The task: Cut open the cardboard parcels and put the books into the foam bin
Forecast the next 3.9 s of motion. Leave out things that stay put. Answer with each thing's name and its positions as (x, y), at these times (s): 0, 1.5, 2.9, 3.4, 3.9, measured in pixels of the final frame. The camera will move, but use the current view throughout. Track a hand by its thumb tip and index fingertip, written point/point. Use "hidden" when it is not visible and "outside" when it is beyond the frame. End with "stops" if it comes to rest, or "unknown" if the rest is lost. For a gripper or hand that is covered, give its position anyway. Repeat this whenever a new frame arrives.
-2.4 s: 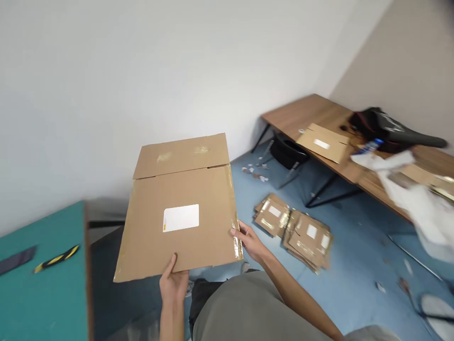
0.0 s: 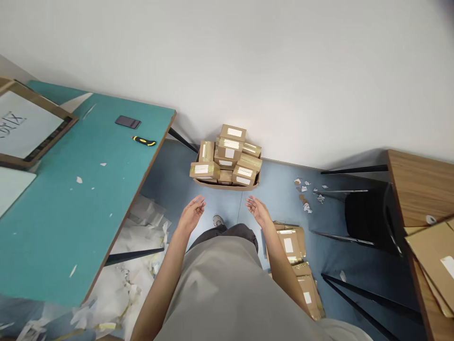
small taped cardboard parcel: (246, 170) (224, 152) (100, 188) stops
larger taped cardboard parcel: (233, 136) (233, 136) (233, 136) (232, 136) (220, 133)
left hand: (202, 205)/(200, 196) (210, 152)/(208, 146) (182, 150)/(182, 147) (224, 143)/(220, 138) (205, 135)/(202, 129)
right hand: (252, 197)/(249, 198) (229, 146)/(232, 149) (221, 140)/(223, 143) unknown

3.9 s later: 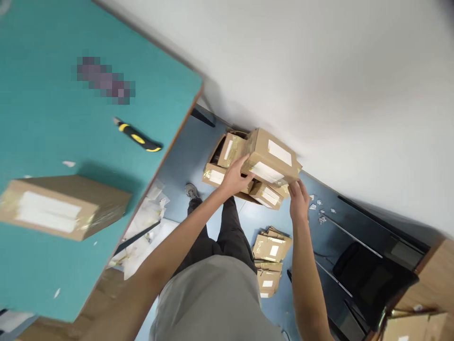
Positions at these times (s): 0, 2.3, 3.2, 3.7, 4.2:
small taped cardboard parcel: (64, 207) (64, 207) (64, 207) (70, 217) outside
larger taped cardboard parcel: (270, 158) (60, 183) (60, 183) outside outside
oblong taped cardboard parcel: (215, 175) (223, 189) (40, 267) (52, 261) outside
left hand: (251, 175)/(249, 155) (204, 192)/(202, 188) outside (35, 302)/(46, 281) outside

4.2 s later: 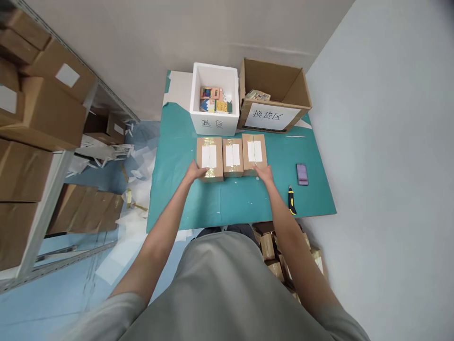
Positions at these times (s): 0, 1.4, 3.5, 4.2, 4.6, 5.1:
oblong taped cardboard parcel: (209, 158) (209, 197) (216, 208) (216, 204) (216, 207) (231, 215)
left hand: (211, 170)/(201, 161) (191, 219)/(191, 212) (193, 221)/(194, 218) (191, 223)/(192, 217) (190, 211)/(191, 207) (223, 237)/(225, 221)
right hand: (253, 166)/(267, 164) (224, 210)/(227, 205) (237, 214)/(237, 207) (236, 219)/(235, 212) (236, 206)/(237, 204) (257, 212)/(257, 210)

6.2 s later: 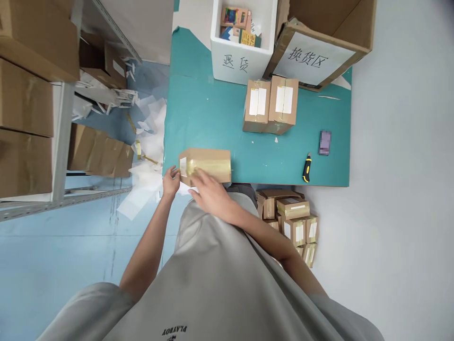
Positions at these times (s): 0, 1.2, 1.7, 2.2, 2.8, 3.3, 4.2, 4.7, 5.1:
small taped cardboard parcel: (257, 105) (257, 105) (257, 105) (257, 105) (267, 102) (273, 96) stops
larger taped cardboard parcel: (283, 104) (283, 104) (283, 104) (283, 104) (292, 104) (301, 96) stops
oblong taped cardboard parcel: (206, 167) (230, 153) (236, 154) (237, 164) stops
black and yellow utility knife: (307, 169) (307, 169) (307, 169) (307, 169) (307, 169) (302, 166) (290, 159) (237, 165) (232, 164)
left hand: (179, 174)/(177, 167) (207, 168)/(208, 165) (210, 157)/(210, 155) (226, 141)/(219, 131) (255, 116)/(253, 112) (256, 118)/(245, 111) (225, 160)/(207, 148) (225, 173)/(220, 152) (224, 172)/(219, 152)
right hand: (189, 192)/(186, 177) (249, 170)/(252, 170) (259, 162)/(260, 162) (278, 144)/(282, 143) (295, 119)/(296, 120) (302, 141)/(310, 139) (288, 157)/(284, 160) (232, 166)/(235, 163) (226, 166)/(231, 163)

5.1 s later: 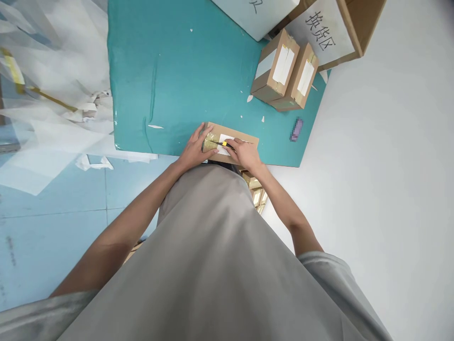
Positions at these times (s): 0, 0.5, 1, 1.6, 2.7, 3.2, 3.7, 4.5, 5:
oblong taped cardboard parcel: (231, 145) (230, 143) (231, 142) (234, 142) (238, 146) (238, 148) (232, 138) (255, 132) (274, 137)
black and yellow utility knife: (229, 145) (227, 143) (227, 143) (229, 143) (270, 154) (271, 156) (266, 149) (284, 144) (296, 142)
left hand: (218, 153)/(212, 126) (218, 151)/(211, 125) (221, 151)/(212, 125) (226, 151)/(215, 126) (233, 132)/(222, 122) (229, 132)/(220, 122) (202, 124)/(188, 116) (231, 123)/(224, 120) (275, 133)/(265, 126)
right hand: (223, 147)/(224, 143) (221, 145)/(222, 141) (223, 145)/(223, 139) (233, 144)/(229, 143) (268, 156)/(265, 154) (268, 157)/(264, 156) (258, 146)/(258, 148) (277, 139)/(276, 138) (293, 141)/(291, 139)

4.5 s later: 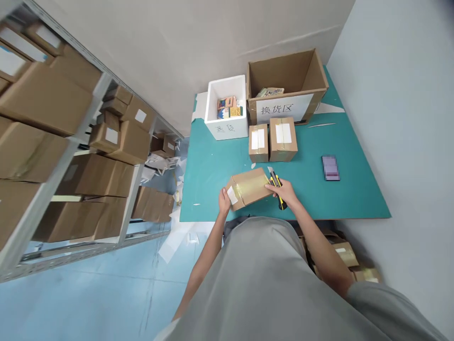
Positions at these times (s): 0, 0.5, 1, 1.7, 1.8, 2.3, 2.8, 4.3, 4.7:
oblong taped cardboard parcel: (248, 188) (269, 186) (267, 184) (267, 184) (267, 183) (268, 186) (269, 186) (249, 189) (236, 194)
black and yellow utility knife: (277, 189) (293, 182) (263, 197) (258, 195) (258, 196) (263, 207) (296, 188) (277, 202) (276, 196)
left hand: (226, 188)/(228, 188) (254, 183)/(253, 181) (252, 180)/(253, 181) (252, 181)/(254, 181) (252, 182)/(254, 182) (252, 181)/(253, 181) (251, 182)/(251, 181) (248, 184)/(237, 178) (221, 192)/(213, 186)
right hand: (265, 186)/(270, 186) (287, 183)/(291, 181) (263, 201)/(262, 189) (259, 200)/(260, 190) (259, 200)/(260, 190) (270, 214)/(266, 204) (295, 182)/(298, 182) (276, 203)/(279, 196) (269, 192)/(270, 196)

